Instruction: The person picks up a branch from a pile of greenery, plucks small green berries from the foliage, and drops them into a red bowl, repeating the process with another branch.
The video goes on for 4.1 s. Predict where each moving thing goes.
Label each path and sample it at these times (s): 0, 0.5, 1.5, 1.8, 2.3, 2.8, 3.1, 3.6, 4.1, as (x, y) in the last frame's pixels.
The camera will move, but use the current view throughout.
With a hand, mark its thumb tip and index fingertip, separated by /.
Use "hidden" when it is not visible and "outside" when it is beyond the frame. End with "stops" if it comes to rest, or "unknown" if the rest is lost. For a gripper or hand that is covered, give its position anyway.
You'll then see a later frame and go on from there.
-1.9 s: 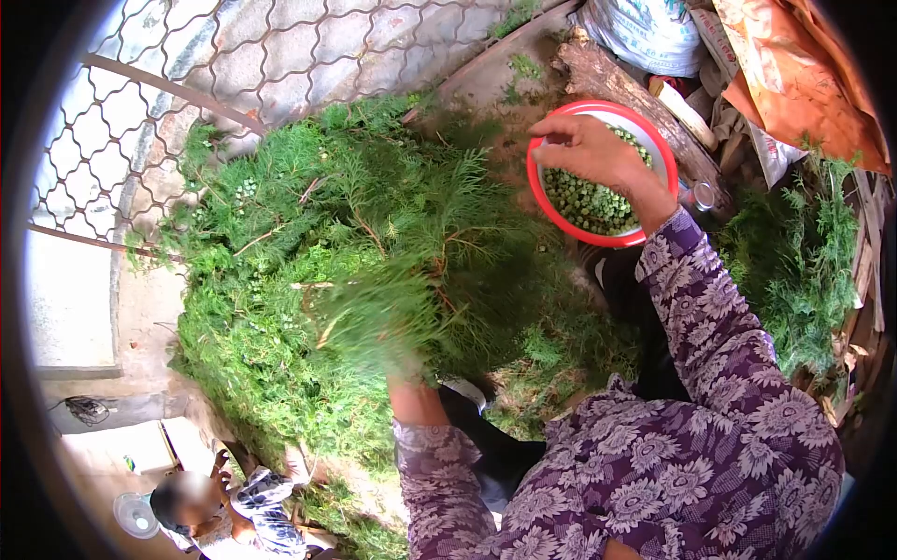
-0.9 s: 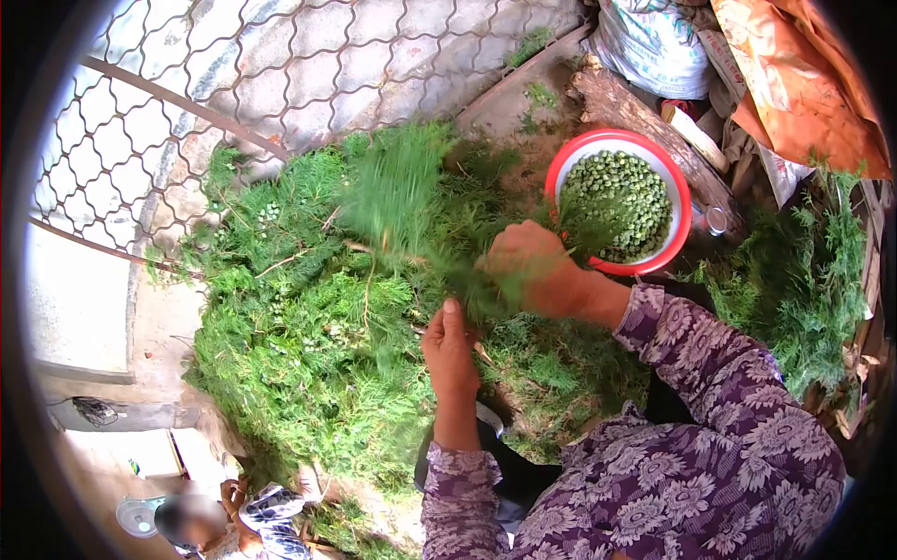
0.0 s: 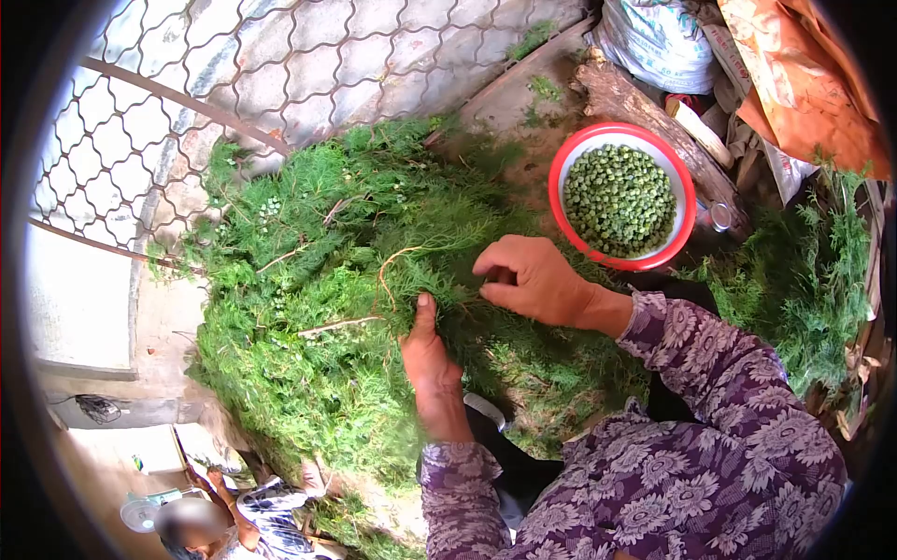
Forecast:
large green cypress branch: (451, 287) (473, 311) (488, 329) (469, 312) (452, 297) (443, 282) (431, 280) (420, 287) (445, 279)
left hand: (425, 294)/(428, 285) (449, 296)/(450, 284) (461, 300)/(457, 288) (420, 302)/(428, 289) (397, 308)/(413, 295) (403, 312)/(412, 299) (385, 310)/(399, 300) (399, 317)/(393, 310) (493, 328)/(491, 314)
right hand: (491, 286)/(485, 267) (487, 314)/(481, 289) (483, 320)/(497, 314) (541, 199)/(536, 193) (529, 307)/(510, 253) (521, 325)/(516, 303) (530, 332)/(534, 305) (532, 293)/(525, 259) (526, 342)/(478, 260)

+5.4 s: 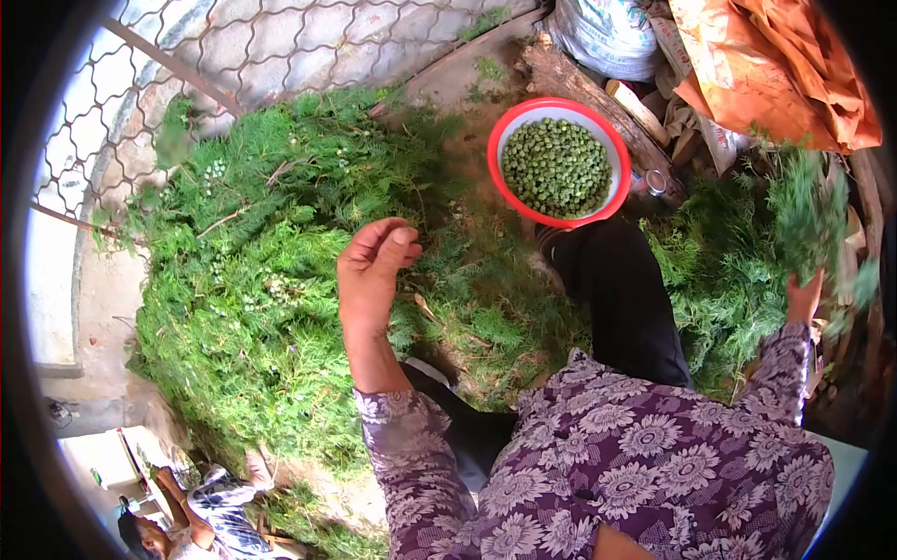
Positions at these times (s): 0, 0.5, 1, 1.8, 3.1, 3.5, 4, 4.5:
large green cypress branch: (810, 221) (774, 224) (774, 224) hidden hidden hidden hidden hidden
left hand: (402, 230)/(406, 223) (367, 233)/(376, 228) (495, 307)/(486, 281) (476, 328)/(462, 297) (481, 313)/(467, 282) stops
right hand: (818, 261)/(810, 261) (632, 119)/(623, 114) (490, 225)/(487, 217) (482, 220)/(482, 219) (480, 214)/(473, 219) (479, 230)/(477, 234) (478, 250)/(478, 245) (466, 221)/(462, 220)

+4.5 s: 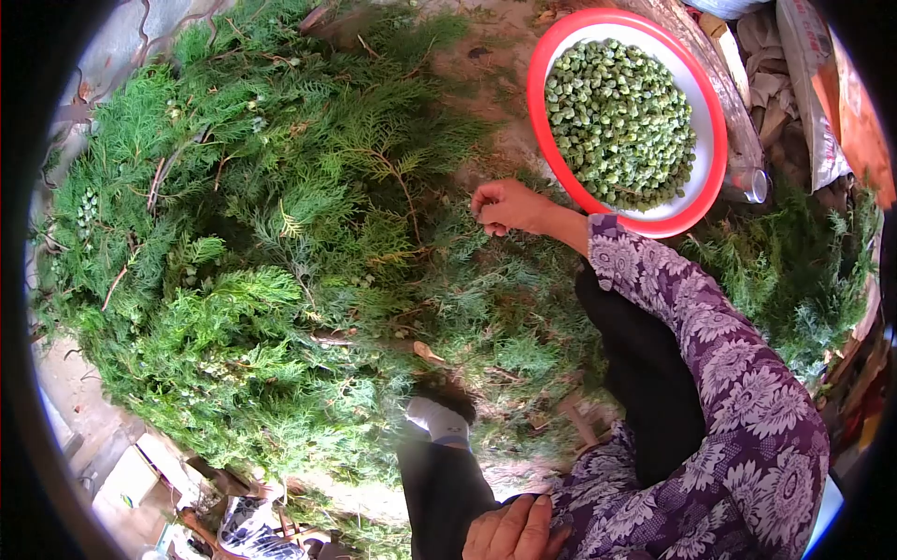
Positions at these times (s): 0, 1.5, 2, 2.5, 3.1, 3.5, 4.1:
handful of green berries: hidden hidden (521, 227) (517, 231) (512, 235) (461, 181) (457, 194)
right hand: (484, 220)/(476, 214) (484, 231)/(481, 221) (507, 216)/(502, 227) (493, 244)/(485, 234) (495, 221)/(496, 227) (453, 195)/(454, 188) (456, 203)/(450, 196)

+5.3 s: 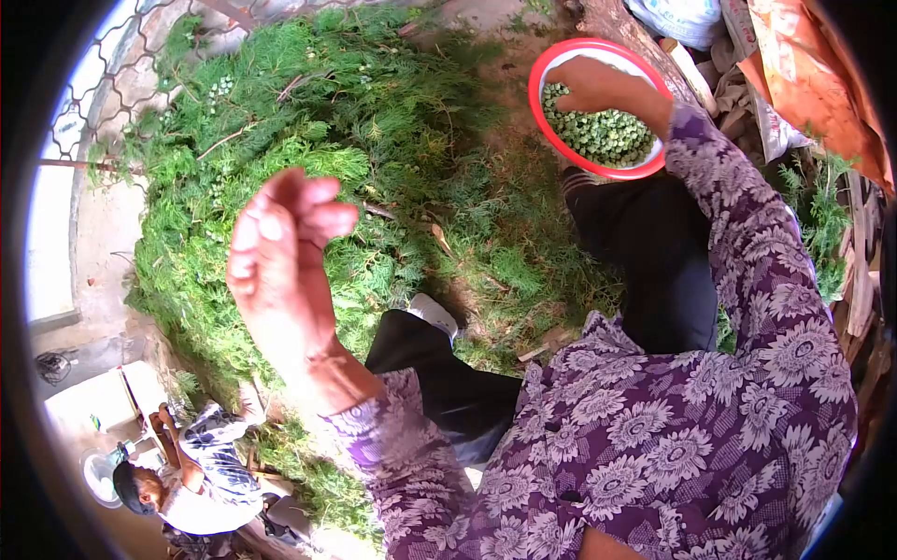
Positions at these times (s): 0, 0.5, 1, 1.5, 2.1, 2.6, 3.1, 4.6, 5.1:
small green cypress sprig: hidden hidden hidden hidden (492, 193) (490, 146) (430, 120) (408, 132) (385, 135)
left hand: (282, 217)/(301, 174) (227, 283)/(250, 256) (254, 249)/(279, 229) (272, 218)/(294, 203) (484, 200)/(464, 173) (496, 170)/(489, 167) (456, 128)/(446, 119) (443, 146)/(438, 134) (415, 144)/(405, 137)
right hand: (567, 107)/(550, 85) (520, 268)/(511, 265) (543, 260)/(540, 254) (507, 269)/(519, 261) (524, 185)/(518, 189) (512, 145)/(497, 149) (505, 114)/(504, 109) (467, 154)/(474, 156) (472, 152)/(466, 148)

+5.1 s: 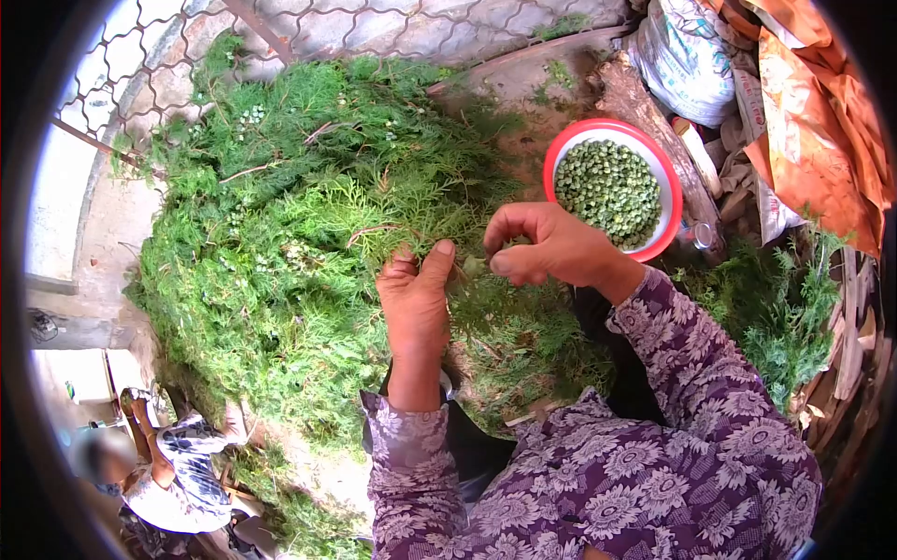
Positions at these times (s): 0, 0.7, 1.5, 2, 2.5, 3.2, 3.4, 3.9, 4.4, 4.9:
small green cypress sprig: (421, 231) (400, 236) (470, 260) hidden hidden hidden hidden hidden hidden hidden
left hand: (447, 245)/(438, 236) (398, 247)/(395, 251) (479, 311)/(467, 300) (406, 326)/(394, 316) (406, 313)/(391, 302) (407, 310)/(394, 298) (410, 317)/(397, 303) (393, 320)/(381, 305) (382, 325)/(368, 310) (390, 317)/(377, 305)
right hand: (498, 264)/(491, 254) (525, 207)/(514, 203) (454, 260)/(444, 241) (536, 332)/(524, 313) (598, 381)/(595, 367) (526, 343)/(518, 339) (563, 350)/(555, 343) (478, 374)/(474, 367) (509, 374)/(504, 370) (536, 362)/(538, 352)

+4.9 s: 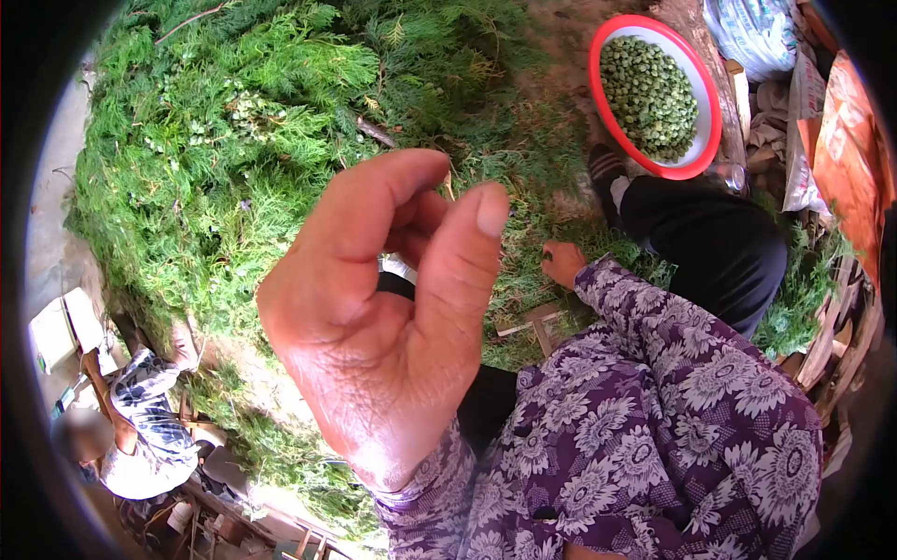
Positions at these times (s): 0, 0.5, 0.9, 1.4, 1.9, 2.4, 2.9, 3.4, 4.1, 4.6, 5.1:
handful of green berries: hidden hidden hidden hidden hidden (543, 174) (635, 99) (662, 102) hidden hidden hidden
left hand: (484, 195)/(439, 159) (514, 191)/(467, 150) (534, 178)/(484, 142) (538, 169)/(495, 138) (511, 180)/(468, 143) (532, 151)/(483, 129) (658, 152)/(641, 90) (634, 115)/(629, 96) (649, 212)/(650, 204) (640, 241)/(644, 233) (599, 247)/(599, 232)
right hand: (546, 268)/(547, 256) (567, 233)/(567, 227) (564, 228)/(572, 222) (549, 218)/(553, 214) (492, 225)/(483, 221) (530, 168)/(519, 163) (666, 48)/(622, 68) (708, 58)/(657, 64) (754, 44)/(745, 28) (685, 65)/(682, 45) (580, 93)/(572, 71)

